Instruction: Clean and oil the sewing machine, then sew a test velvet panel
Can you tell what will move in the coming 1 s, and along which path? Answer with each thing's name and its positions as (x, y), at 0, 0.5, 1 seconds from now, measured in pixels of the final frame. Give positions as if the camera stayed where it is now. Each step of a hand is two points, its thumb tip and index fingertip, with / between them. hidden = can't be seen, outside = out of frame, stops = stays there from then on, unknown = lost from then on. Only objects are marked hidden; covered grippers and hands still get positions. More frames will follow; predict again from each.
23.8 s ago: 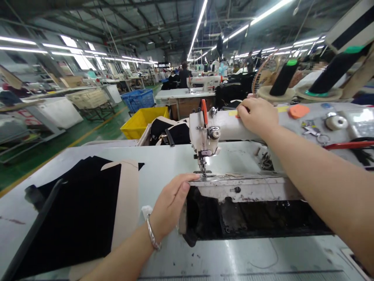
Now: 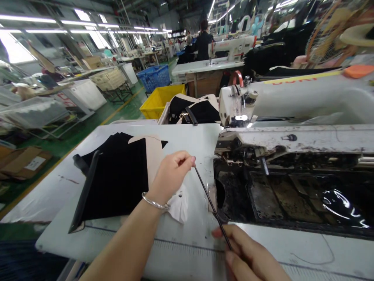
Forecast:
red-handled screwdriver: (217, 219) (196, 214) (196, 214)
left hand: (193, 159)/(194, 165) (203, 170)/(197, 182) (170, 167)/(175, 171)

